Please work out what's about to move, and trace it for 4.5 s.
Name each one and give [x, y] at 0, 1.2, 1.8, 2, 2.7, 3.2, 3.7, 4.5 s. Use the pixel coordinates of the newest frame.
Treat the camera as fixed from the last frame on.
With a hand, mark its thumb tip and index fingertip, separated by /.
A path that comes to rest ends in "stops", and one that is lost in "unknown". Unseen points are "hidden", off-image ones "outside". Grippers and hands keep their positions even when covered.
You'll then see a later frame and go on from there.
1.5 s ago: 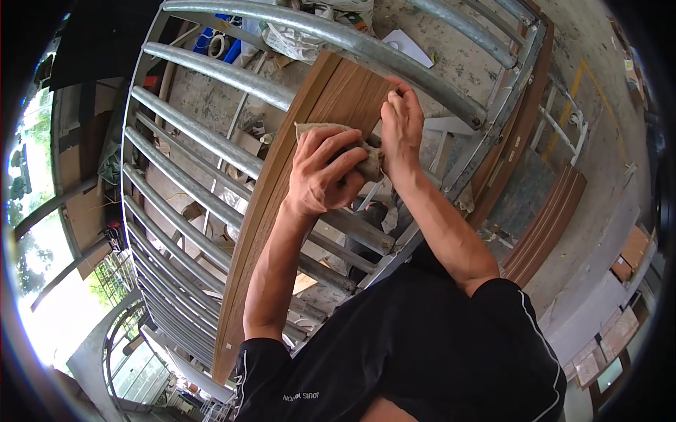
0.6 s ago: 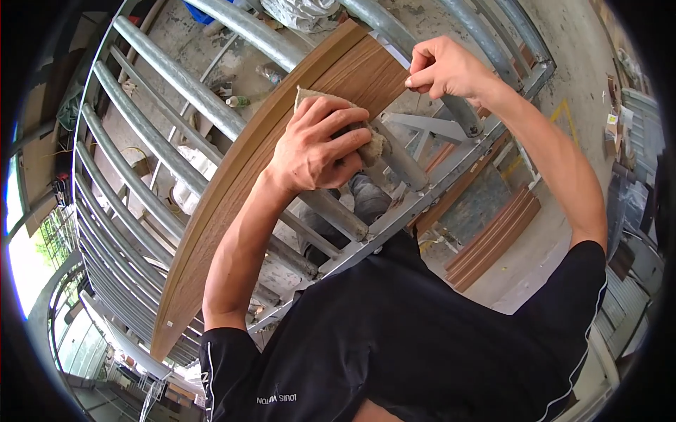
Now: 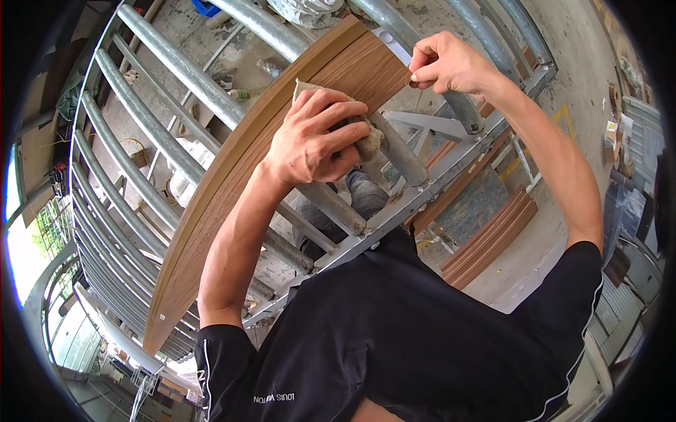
beige wiping cloth: hidden [244, 220] [256, 210] [261, 206] [264, 204] [263, 202] [272, 192] [273, 193]
right hand: [416, 80]/[423, 78] [390, 89]/[390, 41] [405, 75]/[393, 17] [416, 71]/[423, 63] [404, 88]/[416, 86] [384, 99]/[397, 97] [371, 109]/[382, 108] [367, 114]/[375, 111]

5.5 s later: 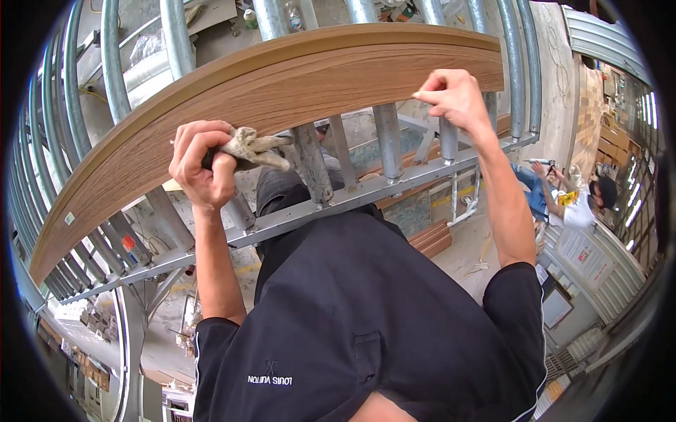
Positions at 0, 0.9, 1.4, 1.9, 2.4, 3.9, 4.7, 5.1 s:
beige wiping cloth: [243, 147] [253, 145] [254, 145] [254, 142] [254, 144] [212, 147] [339, 82] [260, 105]
long brown wooden board with a small sticker: [201, 114] [188, 116] [192, 114] [203, 106] [201, 106] [180, 129] [291, 61] [291, 61]
left hand: [221, 151]/[225, 139] [230, 148]/[234, 138] [231, 148]/[235, 137] [229, 149]/[234, 136] [227, 151]/[232, 138] [204, 158]/[200, 143] [359, 106]/[390, 76] [294, 125]/[311, 88]
right hand: [412, 94]/[420, 96] [412, 94]/[419, 98] [406, 97]/[413, 100] [441, 93]/[445, 96] [417, 96]/[424, 99] [416, 122]/[418, 116] [469, 80]/[472, 71] [501, 79]/[506, 75]

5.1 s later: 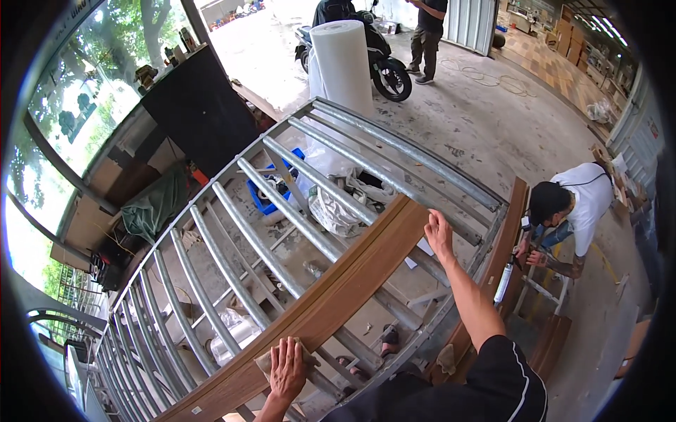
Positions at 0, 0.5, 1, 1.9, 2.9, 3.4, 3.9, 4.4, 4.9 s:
beige wiping cloth: [277, 361] [354, 283] [397, 230] [383, 245] [377, 253] [390, 250] [403, 249] [419, 228] [419, 234]
left hand: [306, 364]/[297, 344] [383, 285]/[384, 254] [425, 233]/[424, 208] [406, 257]/[418, 229] [403, 262]/[414, 237] [322, 293]/[321, 270] [320, 299]/[317, 280] [326, 296]/[322, 279] [327, 298]/[324, 279]
right hand: [427, 220]/[430, 210] [439, 217]/[425, 215] [440, 220]/[431, 212] [438, 217]/[415, 219] [417, 230]/[408, 226] [384, 265]/[385, 248] [417, 240]/[426, 223] [411, 252]/[412, 238] [409, 251]/[410, 242]

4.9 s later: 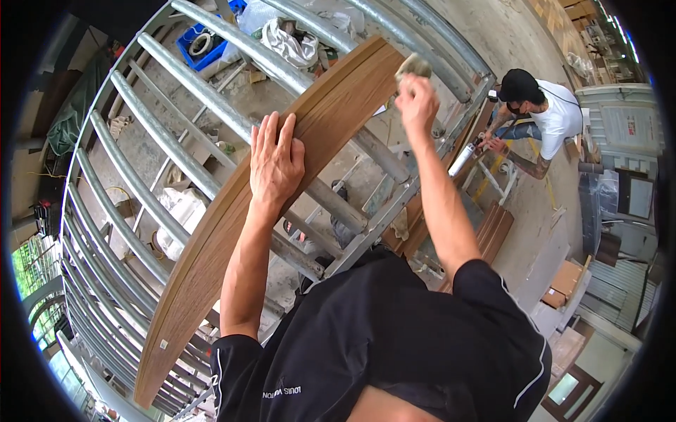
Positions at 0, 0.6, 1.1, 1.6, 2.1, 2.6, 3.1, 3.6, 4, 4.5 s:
beige wiping cloth: [412, 71] [396, 90] [369, 113] [334, 146] [321, 153] [377, 97] [237, 183] [215, 197] [181, 262] [206, 202]
right hand: [397, 88]/[399, 78] [392, 95]/[394, 91] [353, 128]/[355, 128] [330, 170]/[325, 164] [318, 175]/[317, 175] [364, 76]/[366, 67] [220, 207]/[214, 204] [222, 216]/[205, 212] [185, 276]/[176, 274] [214, 201]/[204, 202]

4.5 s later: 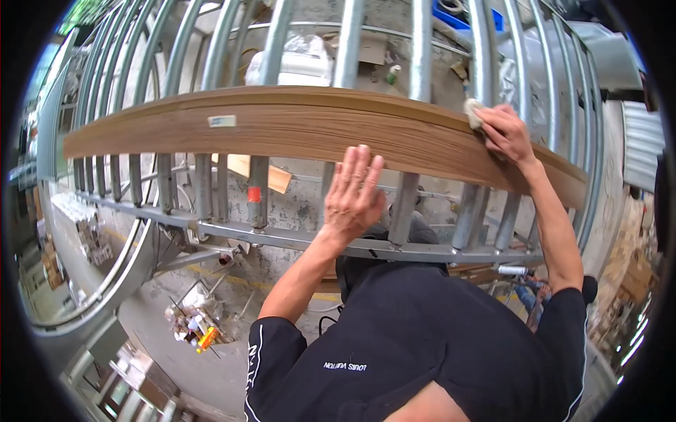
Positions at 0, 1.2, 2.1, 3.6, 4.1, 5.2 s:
beige wiping cloth: [476, 114] [572, 164] [452, 159] [498, 136] [494, 110] [382, 226]
left hand: [376, 188]/[378, 156] [380, 192]/[382, 160] [403, 193]/[404, 192] [153, 94]/[137, 99] [169, 71]/[162, 66] [401, 236]/[404, 203]
right hand: [483, 123]/[475, 111] [556, 175]/[560, 159] [446, 195]/[441, 184] [504, 147]/[508, 124] [509, 123]/[507, 98] [397, 276]/[397, 275]

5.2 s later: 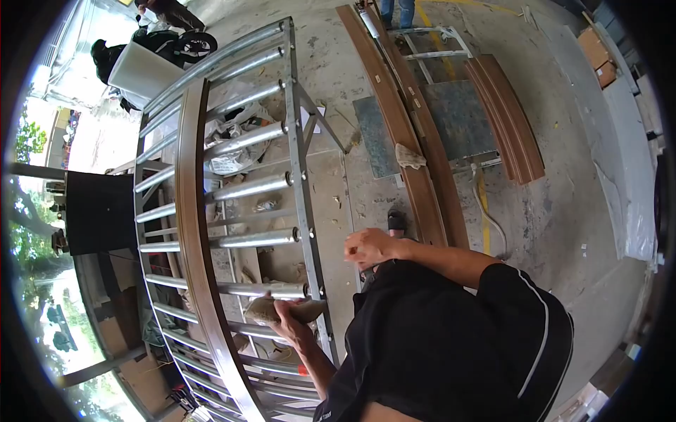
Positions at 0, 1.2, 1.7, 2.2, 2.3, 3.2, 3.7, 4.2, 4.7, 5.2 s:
beige wiping cloth: [280, 310] [318, 84] stops
left hand: [278, 300]/[269, 292] [326, 88]/[320, 81] [322, 84]/[316, 78] [322, 81]/[312, 84] stops
right hand: [350, 261]/[355, 256] [458, 238]/[462, 242] [447, 308]/[447, 308] [442, 284]/[435, 269] [442, 284]/[435, 270] [445, 287]/[433, 268] [451, 284]/[437, 264] [451, 278]/[439, 263] [453, 274]/[445, 272] [455, 280]/[444, 267]

